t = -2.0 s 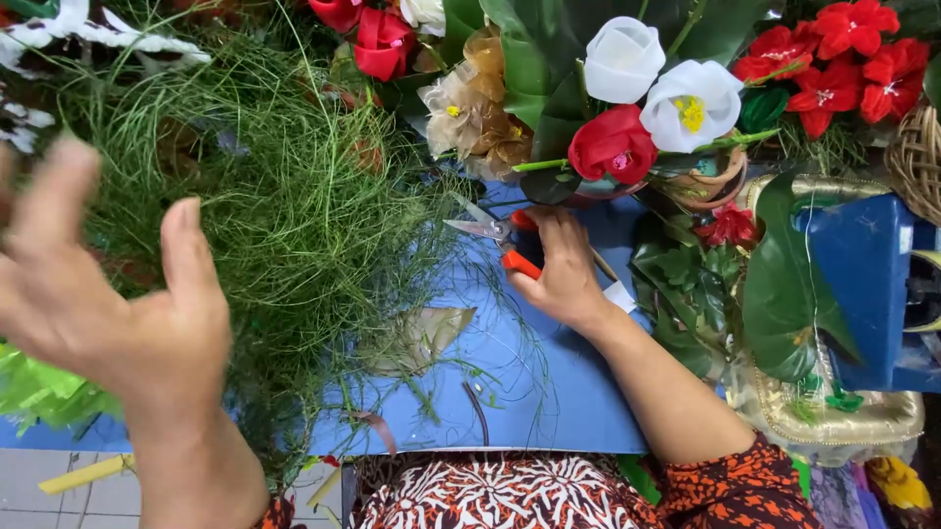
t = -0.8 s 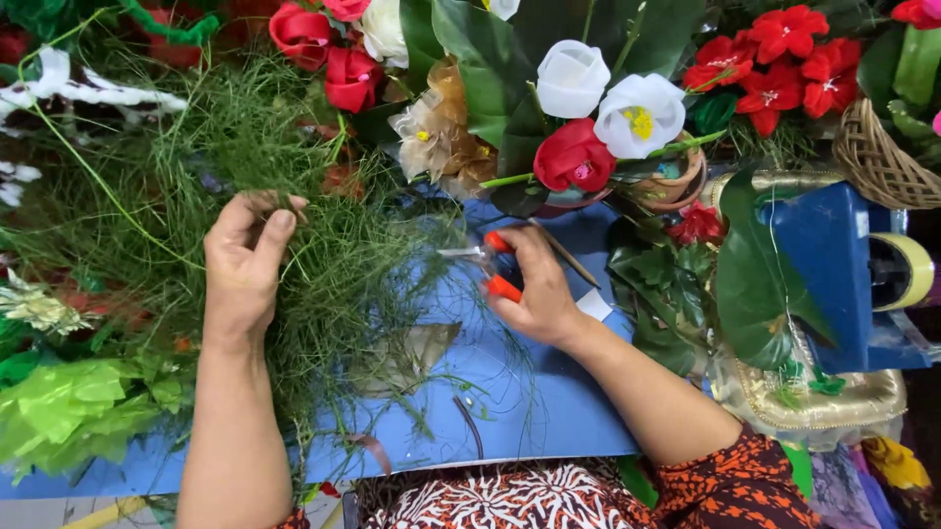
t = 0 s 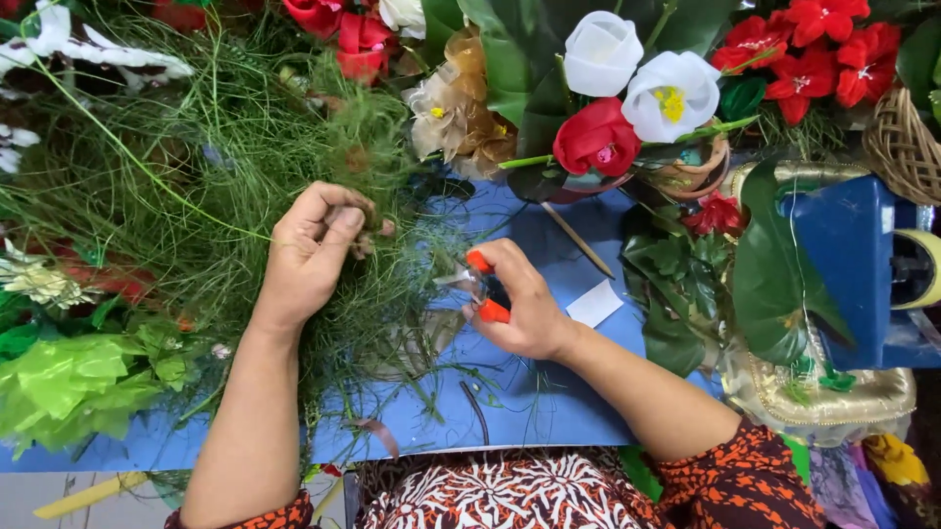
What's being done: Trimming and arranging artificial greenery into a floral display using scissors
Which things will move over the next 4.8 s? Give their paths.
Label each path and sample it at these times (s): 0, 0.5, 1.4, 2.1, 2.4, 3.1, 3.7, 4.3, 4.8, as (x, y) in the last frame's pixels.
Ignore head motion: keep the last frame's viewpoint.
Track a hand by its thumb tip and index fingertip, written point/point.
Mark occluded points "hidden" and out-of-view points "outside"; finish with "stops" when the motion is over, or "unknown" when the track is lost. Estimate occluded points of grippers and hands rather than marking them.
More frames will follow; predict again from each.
orange-handled scissors: (475, 284) (467, 274) (498, 258) (480, 280) (477, 267) (513, 273) (471, 249) (449, 224) (440, 233)
long green fern stem: (154, 179) (125, 156) (185, 165) stops
left hand: (356, 210)/(364, 209) (272, 253)/(294, 195) (407, 219)/(364, 195) (350, 199)/(342, 199) (362, 200)/(366, 202) (359, 200)/(295, 126) (362, 204)/(351, 193) (365, 208)/(350, 200) (375, 208)/(358, 196)
right hand: (462, 303)/(466, 264) (482, 305)/(478, 256) (494, 285)/(499, 245) (475, 311)/(473, 269) (480, 298)/(480, 255) (542, 307)/(523, 251) (483, 294)/(479, 245) (458, 261)/(457, 213) (454, 269)/(453, 220)

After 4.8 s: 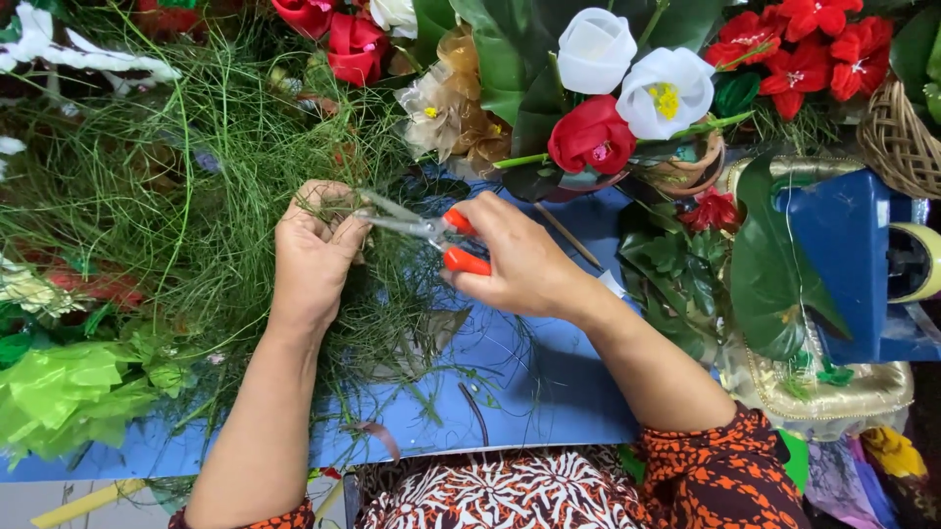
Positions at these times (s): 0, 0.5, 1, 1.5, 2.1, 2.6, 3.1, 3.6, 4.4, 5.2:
orange-handled scissors: (438, 234) (440, 254) (443, 239) (440, 237) (438, 245) (434, 250) (429, 253) (433, 240) (437, 235) (448, 224)
wispy green fern sprig: (338, 198) (304, 170) (312, 115) (304, 137) (311, 144) (306, 143) (309, 144) (285, 138) (332, 161) (300, 134)
left hand: (372, 209)/(355, 197) (316, 175)/(302, 177) (327, 128)/(307, 130) (320, 146)/(310, 144) (324, 152)/(316, 154) (320, 152)/(310, 154) (319, 151)/(309, 153) (292, 138)/(288, 143) (353, 173)/(342, 175) (323, 166)/(320, 151)
right hand: (453, 270)/(451, 220) (462, 289)/(454, 239) (460, 280)/(467, 238) (456, 273)/(452, 226) (453, 281)/(451, 241) (450, 284)/(446, 249) (443, 288)/(445, 260) (449, 279)/(455, 249) (446, 271)/(445, 244) (436, 274)/(431, 216)

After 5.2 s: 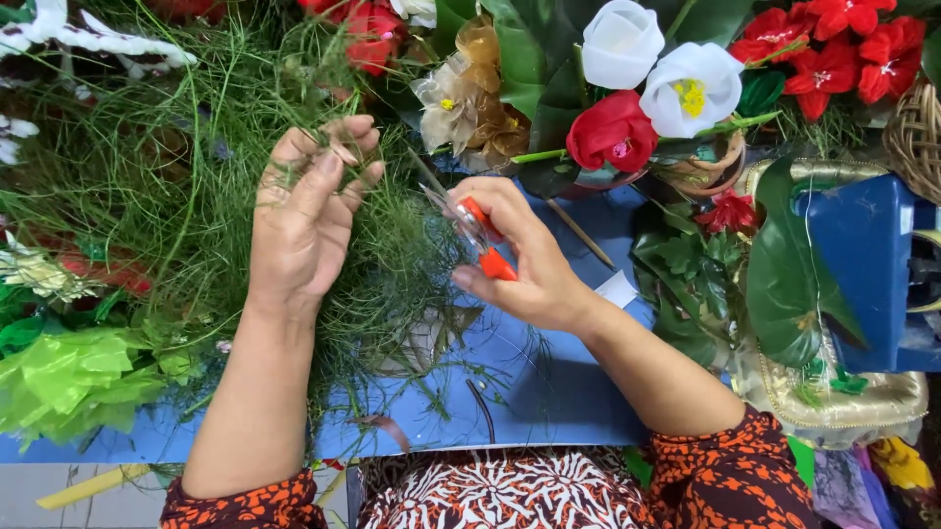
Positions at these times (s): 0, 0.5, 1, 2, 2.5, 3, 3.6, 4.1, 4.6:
orange-handled scissors: (463, 220) (422, 294) (472, 241) (450, 238) (465, 221) (478, 209) (453, 216) (462, 207) (456, 220)
wispy green fern sprig: (316, 125) (285, 115) (285, 130) (371, 179) (367, 179) (302, 140) (306, 137) (313, 138) (377, 184)
left hand: (338, 158)/(335, 143) (295, 136)/(291, 135) (301, 156)/(296, 144) (428, 214)/(443, 193) (402, 220)/(409, 208) (329, 158)/(349, 171) (350, 149)/(367, 166) (338, 158)/(361, 163) (402, 211)/(418, 228)
right hand: (450, 272)/(446, 212) (429, 338)/(401, 278) (461, 301)/(434, 236) (452, 299)/(425, 244) (487, 279)/(427, 236) (483, 266)/(438, 218) (455, 268)/(443, 230) (461, 260)/(451, 224) (452, 263)/(442, 240)

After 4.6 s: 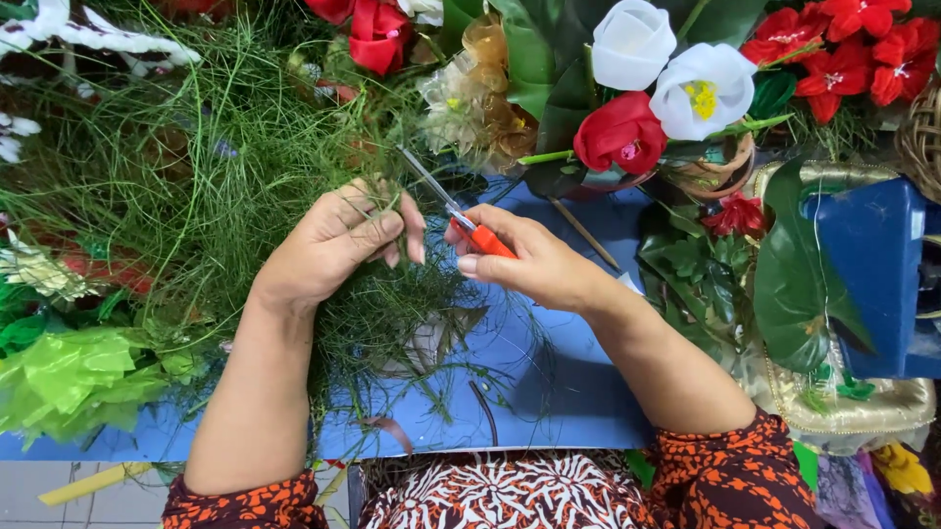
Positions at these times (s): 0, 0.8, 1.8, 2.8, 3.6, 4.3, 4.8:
wispy green fern sprig: (382, 184) (371, 177) (384, 181) (368, 163) (381, 170) (382, 169) (394, 210)
left hand: (407, 211)/(424, 228) (394, 229)/(393, 181) (405, 216)/(403, 200) (384, 209)/(393, 181) (398, 219)/(408, 189) (401, 213)/(409, 169) (389, 259)/(424, 218)
right hand: (457, 264)/(447, 240) (453, 266)/(452, 237) (456, 254)/(453, 229) (456, 250)/(460, 239) (455, 255)/(444, 254) (450, 248)/(464, 267) (457, 265)/(450, 260)

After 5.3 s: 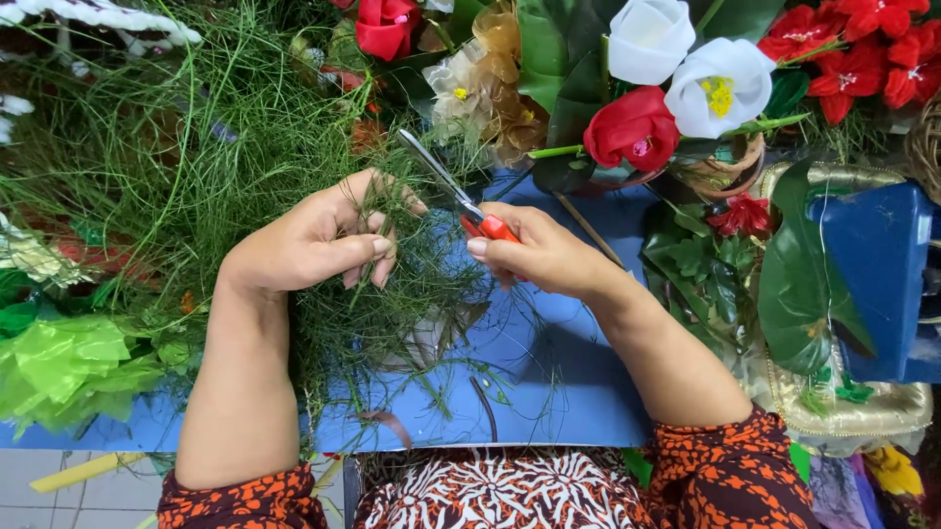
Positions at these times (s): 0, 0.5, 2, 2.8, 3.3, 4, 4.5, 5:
orange-handled scissors: (472, 213) (476, 203) (466, 210) (472, 202) (477, 199) (478, 204) (490, 185) (486, 190)
wispy green fern sprig: (385, 194) (374, 164) (333, 131) (388, 159) (385, 163) (383, 169) (367, 140) (361, 145)
left hand: (383, 243)/(420, 201) (384, 212)/(410, 172) (368, 166)/(370, 153) (401, 213)/(409, 199) (397, 212)/(409, 201) (393, 220)/(407, 217) (385, 181)/(409, 184) (372, 185)/(408, 174)
right hand: (468, 250)/(471, 254) (469, 239)/(464, 237) (465, 257)/(458, 232) (464, 243)/(461, 228) (469, 238)/(474, 239) (468, 243)/(465, 233) (477, 214)/(478, 221) (474, 221)/(468, 224)

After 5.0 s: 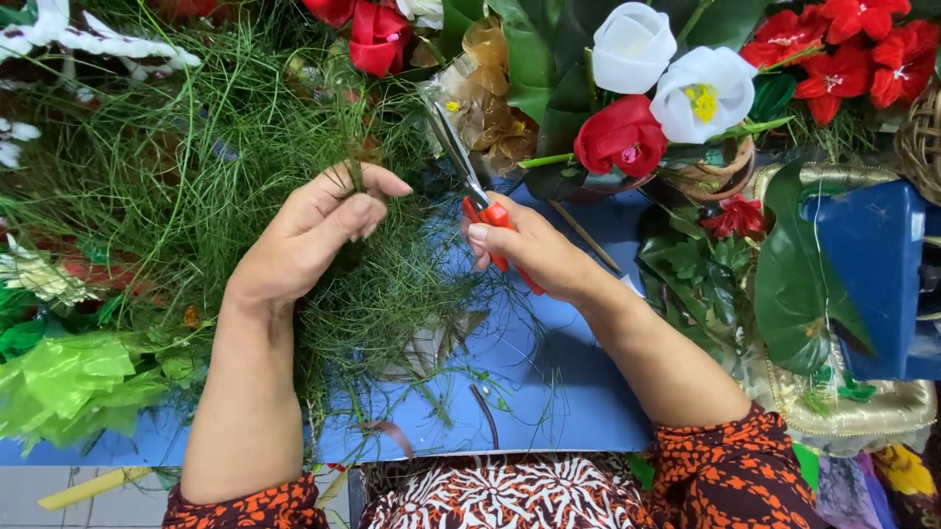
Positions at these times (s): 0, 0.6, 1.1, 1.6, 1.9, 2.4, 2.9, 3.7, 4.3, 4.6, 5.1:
orange-handled scissors: (478, 198) (457, 234) (453, 230) (457, 228) (465, 219) (464, 212) stops
wispy green fern sprig: (353, 159) (357, 164) (370, 181) (383, 197) (373, 179) (363, 163) (345, 159) (367, 175) (362, 191) (361, 199) (353, 198)
left hand: (365, 198)/(399, 186) (350, 186)/(386, 197) (381, 214)/(400, 225) (390, 223)/(413, 240) (384, 211)/(405, 224) (376, 200)/(391, 195) (364, 190)/(375, 177) (380, 210)/(397, 197) (361, 223)/(388, 207) (356, 227)/(389, 213) (352, 227)/(386, 210)
right hand: (466, 230)/(462, 232) (473, 278)/(440, 277) (476, 263)/(438, 283) (479, 258)/(444, 283) (474, 247)/(457, 274) (468, 254)/(447, 255) (467, 254)/(446, 248) (465, 240)/(463, 246) (470, 254)/(456, 242) (467, 259)/(458, 249) (464, 251)/(472, 252)

